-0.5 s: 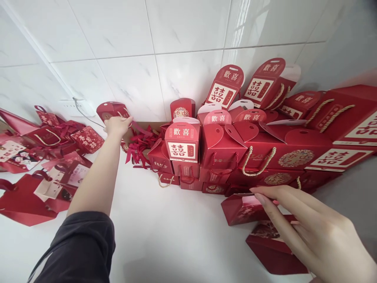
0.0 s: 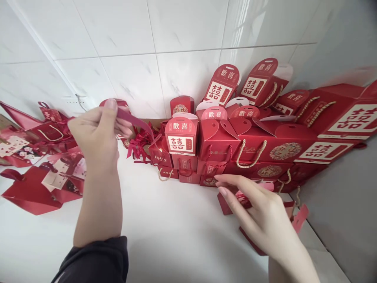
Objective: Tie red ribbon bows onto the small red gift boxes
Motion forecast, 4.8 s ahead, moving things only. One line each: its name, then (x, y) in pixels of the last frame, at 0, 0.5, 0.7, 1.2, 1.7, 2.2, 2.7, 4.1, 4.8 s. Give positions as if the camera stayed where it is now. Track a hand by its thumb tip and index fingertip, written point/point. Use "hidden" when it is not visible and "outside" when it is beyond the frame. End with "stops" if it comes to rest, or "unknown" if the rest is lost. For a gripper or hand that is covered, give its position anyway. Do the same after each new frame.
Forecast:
small red floral gift box: (236, 200) (236, 200) (236, 200) (236, 200) (236, 200) (236, 200) (236, 200) hidden (244, 197)
dark red ribbon handle: (138, 123) (184, 173) (186, 179) (198, 183) (189, 188) (191, 188) (206, 197) (260, 206) (354, 196)
left hand: (116, 102)/(130, 114) (163, 153)/(171, 155) (183, 169)/(181, 148) (203, 187)/(205, 183) (197, 182)/(200, 184) (198, 182)/(200, 184) (197, 195)/(203, 184) (215, 203)/(213, 202) (236, 196)/(243, 182)
right hand: (226, 193)/(217, 181) (201, 206)/(197, 192) (205, 201)/(202, 186) (215, 191)/(207, 182) (209, 193)/(206, 186) (210, 185)/(207, 183) (206, 191)/(201, 192) (225, 206)/(223, 200) (288, 187)/(286, 181)

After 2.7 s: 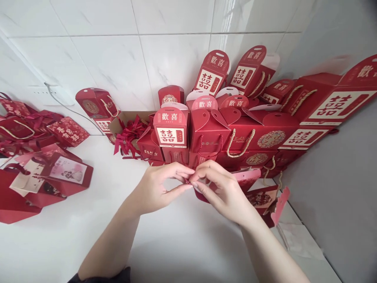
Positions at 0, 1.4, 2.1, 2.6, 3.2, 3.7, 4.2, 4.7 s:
small red floral gift box: (243, 182) hidden (238, 188) (208, 196) (193, 187) (190, 188) (189, 192) (191, 195)
dark red ribbon handle: (197, 189) (249, 192) (330, 175) (249, 160) (197, 172) (186, 166) (179, 170) (193, 158)
left hand: (188, 187)/(194, 176) (206, 193)/(204, 192) (226, 185)/(233, 172) (192, 200)/(196, 202) (179, 178)/(188, 174) (183, 181)/(189, 174) (186, 184)/(190, 179) (188, 183)/(190, 184)
right hand: (197, 183)/(192, 184) (216, 195)/(214, 189) (274, 172)/(272, 166) (237, 180)/(232, 179) (213, 185)/(208, 186) (204, 177)/(198, 177) (195, 176)/(188, 173) (195, 171)/(192, 170)

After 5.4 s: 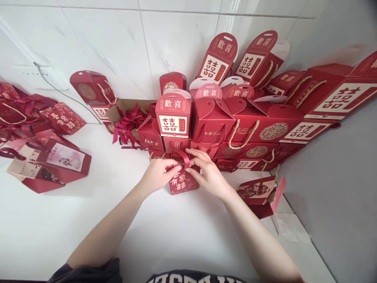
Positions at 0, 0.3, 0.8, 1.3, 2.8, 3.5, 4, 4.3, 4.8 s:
small red floral gift box: (184, 180) (184, 181) (184, 182) (185, 194) (186, 213) (183, 217) (178, 192) (183, 186) (183, 185)
dark red ribbon handle: (184, 157) (182, 160) (185, 161) (181, 170) (174, 185) (173, 179) (183, 164) stops
left hand: (180, 167)/(177, 175) (181, 169)/(182, 173) (183, 173)/(186, 172) (187, 187)/(184, 181) (179, 207)/(172, 191) (182, 200)/(176, 181) (182, 174)/(184, 172) (181, 171)/(182, 174) (181, 172)/(178, 178)
right hand: (189, 169)/(188, 170) (188, 170)/(186, 171) (193, 171)/(191, 173) (191, 175)/(188, 173) (189, 188)/(186, 190) (186, 190)/(185, 192) (185, 175)/(186, 179) (188, 174)/(189, 178) (189, 171)/(189, 171)

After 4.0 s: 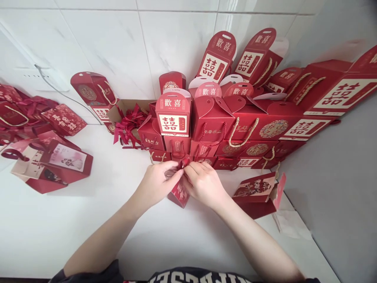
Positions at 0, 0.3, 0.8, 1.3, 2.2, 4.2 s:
small red floral gift box: (179, 190) (184, 184) (184, 183) (184, 185) (184, 184) hidden
left hand: (183, 173)/(184, 171) (182, 170)/(182, 172) (181, 171)/(179, 176) (181, 173)/(179, 181) (185, 173)/(186, 173) unknown
right hand: (186, 174)/(187, 178) (188, 172)/(190, 176) (190, 169)/(189, 169) (185, 177)/(191, 170) (191, 172)/(192, 174) (194, 171)/(192, 175)

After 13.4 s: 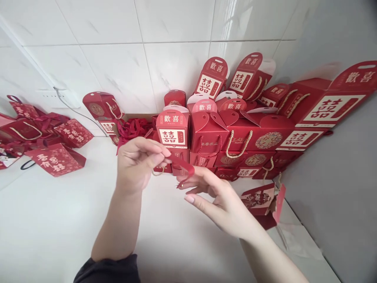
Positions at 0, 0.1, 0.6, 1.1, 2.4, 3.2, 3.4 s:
red satin ribbon handle: (186, 167) (192, 172) (213, 173) (208, 181) (211, 166) (204, 174) (204, 180)
left hand: (163, 155)/(158, 151) (170, 158)/(167, 155) (194, 181)/(193, 176) (201, 194)/(197, 188) (200, 178)/(205, 170) (206, 193)/(203, 181) (207, 192)/(204, 185)
right hand: (188, 200)/(184, 173) (188, 203)/(184, 188) (206, 185)/(206, 185) (209, 191)/(206, 187) (212, 180)/(207, 178) (212, 185)/(208, 183) (212, 194)/(210, 186)

